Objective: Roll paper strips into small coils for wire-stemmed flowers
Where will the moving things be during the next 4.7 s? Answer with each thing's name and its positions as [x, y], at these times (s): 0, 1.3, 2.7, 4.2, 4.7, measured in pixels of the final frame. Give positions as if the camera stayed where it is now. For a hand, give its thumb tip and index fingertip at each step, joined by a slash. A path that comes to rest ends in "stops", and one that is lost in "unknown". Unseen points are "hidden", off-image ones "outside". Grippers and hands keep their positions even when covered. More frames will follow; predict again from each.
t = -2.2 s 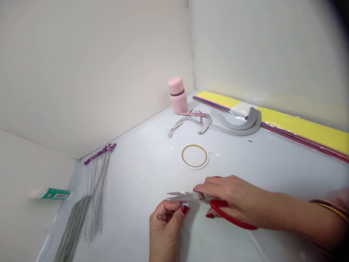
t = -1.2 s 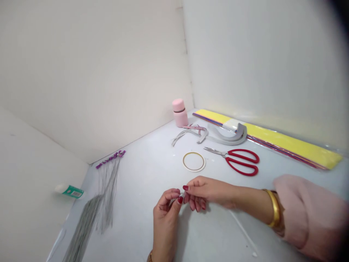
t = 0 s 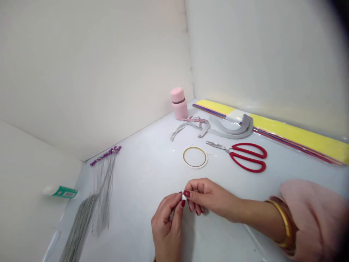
right hand: [183, 194]/[188, 202] [185, 195]/[194, 207] [186, 191]/[193, 206] [186, 191]/[192, 208] [187, 188]/[193, 203]

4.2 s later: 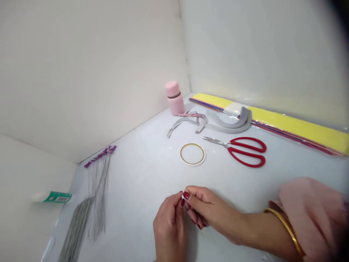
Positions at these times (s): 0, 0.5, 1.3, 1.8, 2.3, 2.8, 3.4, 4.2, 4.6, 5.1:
right hand: [183, 193]/[190, 210] [184, 189]/[190, 205] [184, 192]/[191, 211] [184, 189]/[191, 205] [183, 191]/[190, 209] [182, 190]/[186, 203] [182, 190]/[188, 202] [190, 199]/[191, 210] [189, 201]/[192, 214] [187, 194]/[178, 199]

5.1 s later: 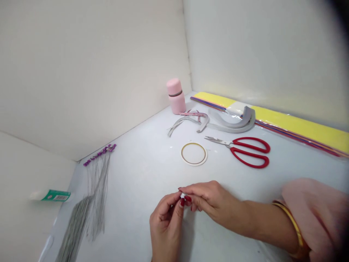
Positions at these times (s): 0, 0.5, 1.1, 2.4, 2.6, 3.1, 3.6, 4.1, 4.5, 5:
left hand: [183, 201]/[183, 196] [183, 203]/[182, 197] [180, 207]/[184, 200] [184, 204]/[183, 197] [183, 204]/[184, 200] [183, 205]/[185, 203] [182, 200]/[183, 194] [183, 202]/[184, 198] stops
right hand: [189, 195]/[179, 200] [187, 195]/[184, 201] [191, 198]/[184, 204] [190, 194]/[182, 198] [188, 196]/[180, 196] [193, 200]/[183, 203] [190, 193]/[179, 193] [189, 194]/[181, 194] [190, 196]/[182, 199] [190, 196]/[181, 199]

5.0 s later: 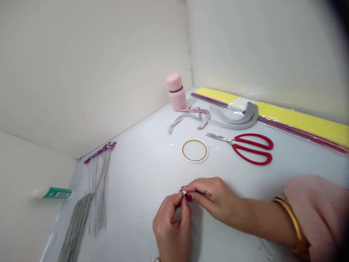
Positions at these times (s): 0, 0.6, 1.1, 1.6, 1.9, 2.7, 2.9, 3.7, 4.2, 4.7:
left hand: [184, 202]/[185, 197] [182, 199]/[182, 195] [185, 201]/[185, 199] [185, 200]/[185, 200] [183, 200]/[180, 189] [184, 200]/[186, 195] [185, 200]/[187, 197] [183, 201]/[187, 190] [183, 203]/[183, 193] [183, 202]/[185, 194]
right hand: [192, 193]/[182, 197] [190, 192]/[184, 194] [191, 193]/[183, 196] [191, 196]/[183, 198] [185, 187]/[187, 195] [190, 194]/[183, 200] [191, 195]/[184, 202] [186, 193]/[188, 199] [190, 193]/[183, 196] [191, 194]/[183, 196]

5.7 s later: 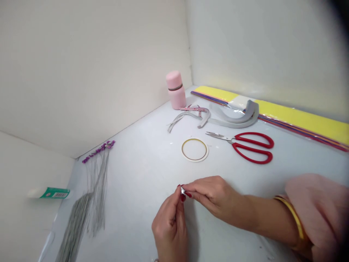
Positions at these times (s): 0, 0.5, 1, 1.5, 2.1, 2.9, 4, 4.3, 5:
left hand: [180, 202]/[181, 189] [183, 203]/[184, 187] [183, 202]/[183, 194] [183, 203]/[186, 199] [182, 201]/[187, 195] [183, 203]/[186, 199] [183, 202]/[186, 197] [185, 202]/[188, 201] [181, 201]/[184, 196]
right hand: [191, 191]/[182, 192] [191, 193]/[184, 195] [191, 193]/[185, 195] [192, 193]/[183, 198] [191, 191]/[179, 189] [192, 194]/[184, 197] [191, 193]/[183, 195] [190, 195]/[183, 200] [191, 192]/[183, 196]

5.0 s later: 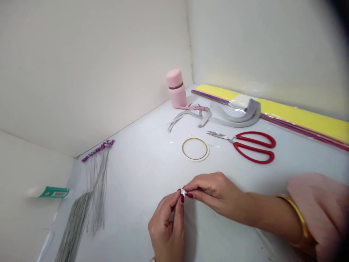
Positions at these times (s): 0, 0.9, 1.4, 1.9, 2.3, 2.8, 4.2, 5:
small white paper coil: [183, 192] [183, 190] [185, 197] [182, 197] [185, 200] [171, 190] [168, 193] [162, 204]
thin roll of white tape: [195, 149] [195, 149] [195, 149] [195, 149] [195, 149] [195, 149] [191, 175] [179, 187]
left hand: [181, 201]/[184, 196] [183, 199]/[179, 187] unknown
right hand: [191, 192]/[184, 196] [187, 192]/[184, 192] [190, 197]/[189, 198] [187, 195]/[188, 203] [185, 196]/[191, 204] [184, 185]/[185, 194] [199, 161]/[192, 160] [190, 180]/[187, 183]

